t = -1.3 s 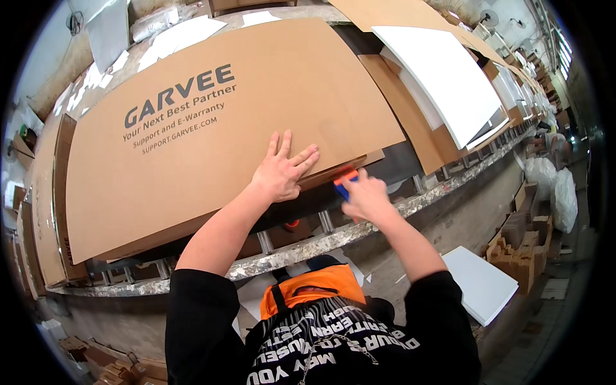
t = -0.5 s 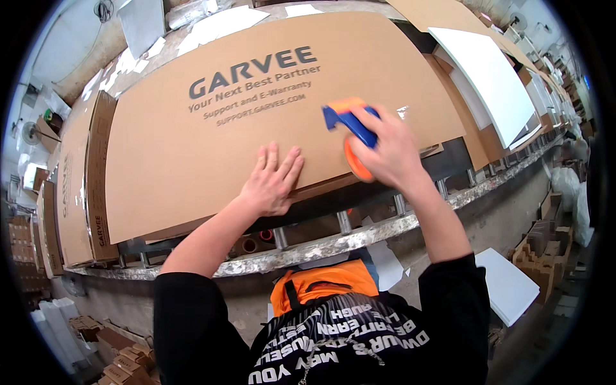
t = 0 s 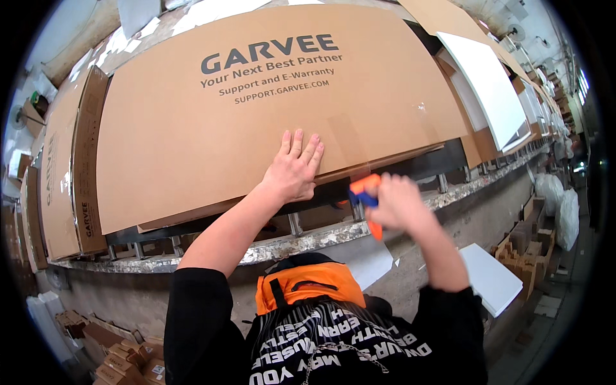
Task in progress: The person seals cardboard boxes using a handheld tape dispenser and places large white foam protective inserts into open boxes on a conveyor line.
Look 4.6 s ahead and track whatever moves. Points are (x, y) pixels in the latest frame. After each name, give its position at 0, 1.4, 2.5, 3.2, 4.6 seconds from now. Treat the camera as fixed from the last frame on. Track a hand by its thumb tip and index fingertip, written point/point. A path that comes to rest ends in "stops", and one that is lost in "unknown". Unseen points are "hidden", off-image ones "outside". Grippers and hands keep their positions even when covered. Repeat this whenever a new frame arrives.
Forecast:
orange and blue tape dispenser: (368, 200) (250, 226) (184, 229) (180, 263) (222, 209)
left hand: (308, 183)/(318, 145) (205, 214)/(204, 182) (171, 212)/(155, 189) (149, 227)/(170, 214) (155, 209)/(144, 197)
right hand: (373, 207)/(378, 193) (249, 237)/(260, 219) (179, 241)/(189, 232) (208, 272)/(169, 268) (248, 227)/(221, 214)

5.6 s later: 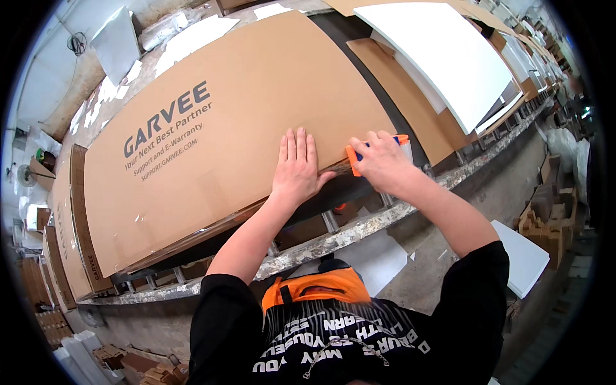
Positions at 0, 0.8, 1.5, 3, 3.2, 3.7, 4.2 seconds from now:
large GARVEE cardboard box: (231, 130) (231, 130) (197, 147) (187, 150) (175, 159) (175, 163) (175, 157)
orange and blue tape dispenser: (371, 154) (262, 191) (209, 184) (147, 156) stops
left hand: (331, 174)/(310, 136) (299, 190)/(287, 147) (141, 263)/(117, 238) (162, 212)/(129, 186) (157, 181)/(129, 171) (170, 195)/(148, 194) (165, 199)/(146, 195)
right hand: (370, 169)/(366, 164) (341, 157)/(335, 115) (318, 136)/(311, 128) (251, 214)/(277, 194) (242, 175)/(258, 151) (270, 57)/(278, 52) (280, 55)/(288, 55)

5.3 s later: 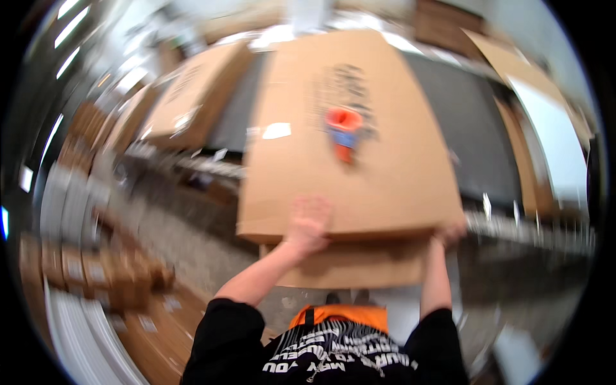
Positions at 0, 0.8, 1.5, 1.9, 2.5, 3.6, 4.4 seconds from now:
large GARVEE cardboard box: (342, 130) (292, 120) stops
orange and blue tape dispenser: (343, 132) (343, 132) (313, 135) (435, 145) (405, 180) (360, 284) (221, 221)
left hand: (327, 237)/(329, 202) (336, 240)/(337, 196) (370, 235)/(380, 199) (366, 238)/(380, 194) (379, 223)/(378, 179) (324, 236)/(338, 200) (229, 227)/(224, 203)
right hand: (450, 209)/(447, 211) (422, 219)/(424, 231) (329, 126)/(311, 122) (433, 141)/(433, 125) (407, 183)/(416, 173) (367, 289)/(379, 276) (233, 227)/(243, 222)

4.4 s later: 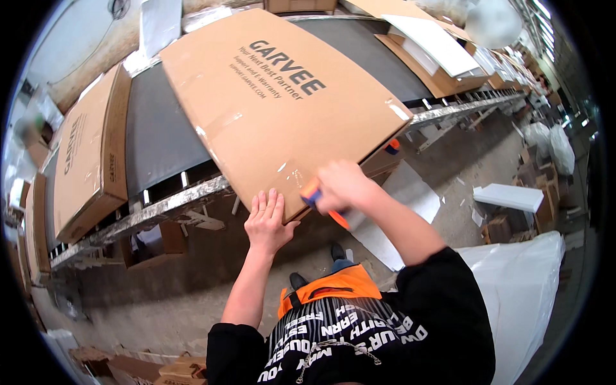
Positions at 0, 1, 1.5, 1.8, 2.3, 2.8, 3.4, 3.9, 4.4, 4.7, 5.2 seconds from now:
orange and blue tape dispenser: (322, 201) (421, 132) (393, 170) (383, 161) (288, 240) (217, 260) (288, 249) (210, 248) (228, 264) (207, 240) (348, 293)
left hand: (292, 224)/(278, 198) (375, 114)/(372, 102) (404, 122)/(407, 113) (384, 143)/(379, 140) (325, 197)/(323, 186) (264, 244)/(266, 232) (246, 246)/(288, 209) (239, 233)/(279, 211) (237, 234)/(277, 213) (231, 236)/(266, 231) (293, 219)/(304, 198)
right hand: (325, 204)/(325, 194) (426, 131)/(418, 125) (398, 171)/(390, 161) (387, 162)/(382, 154) (294, 242)/(306, 225) (217, 260)/(233, 249) (285, 258)/(296, 241) (209, 258)/(216, 237) (228, 265)/(243, 252) (203, 257)/(207, 242) (342, 297)/(353, 286)

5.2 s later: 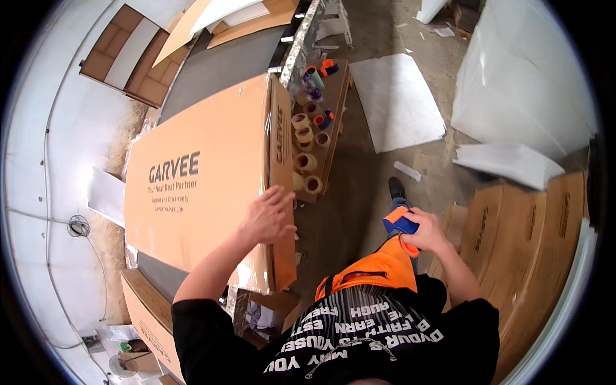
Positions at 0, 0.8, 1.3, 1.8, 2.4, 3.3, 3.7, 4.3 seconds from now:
large GARVEE cardboard box: (197, 183) (197, 183) (197, 183) (197, 183) (197, 183) (190, 204) (182, 187) (178, 165)
orange and blue tape dispenser: (404, 229) (296, 112) (306, 140) (282, 114) (339, 184) (281, 139) (228, 98) (199, 165)
left hand: (295, 232)/(289, 207) (287, 126)/(247, 107) (282, 126)/(248, 114) (278, 136)/(248, 118) (276, 115)/(259, 111) (241, 320)/(246, 304) (253, 262)/(248, 246) (226, 227)/(229, 244)
right hand: (403, 237)/(403, 218) (298, 97)/(284, 96) (309, 133)/(299, 141) (282, 104)/(269, 111) (355, 176)/(324, 172) (276, 137)/(271, 116) (223, 90)/(218, 87) (190, 156)/(189, 148)

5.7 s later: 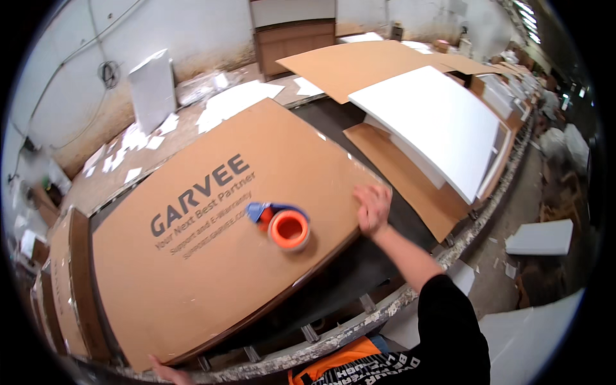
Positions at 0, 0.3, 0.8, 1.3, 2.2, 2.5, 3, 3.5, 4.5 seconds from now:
large GARVEE cardboard box: (221, 221) (208, 244) (208, 261) (211, 260) (265, 300) (270, 302) (255, 299) stops
orange and blue tape dispenser: (281, 224) (281, 224) (250, 226) (269, 235) (269, 235) (269, 235) (269, 235) (269, 235) (389, 273)
left hand: (149, 351)/(153, 346) outside/(237, 384) (141, 305)/(134, 300) (112, 259)/(114, 265) (179, 376)/(178, 373) outside outside/(274, 382) outside/(287, 381) (342, 376)/(349, 352)
right hand: (365, 209)/(360, 195) (311, 146)/(302, 143) (243, 238)/(238, 216) (232, 373)/(250, 362) (366, 359)/(383, 331) (371, 371)/(363, 357) (368, 361)/(365, 358) (394, 340)/(385, 332) (406, 345)/(409, 303)

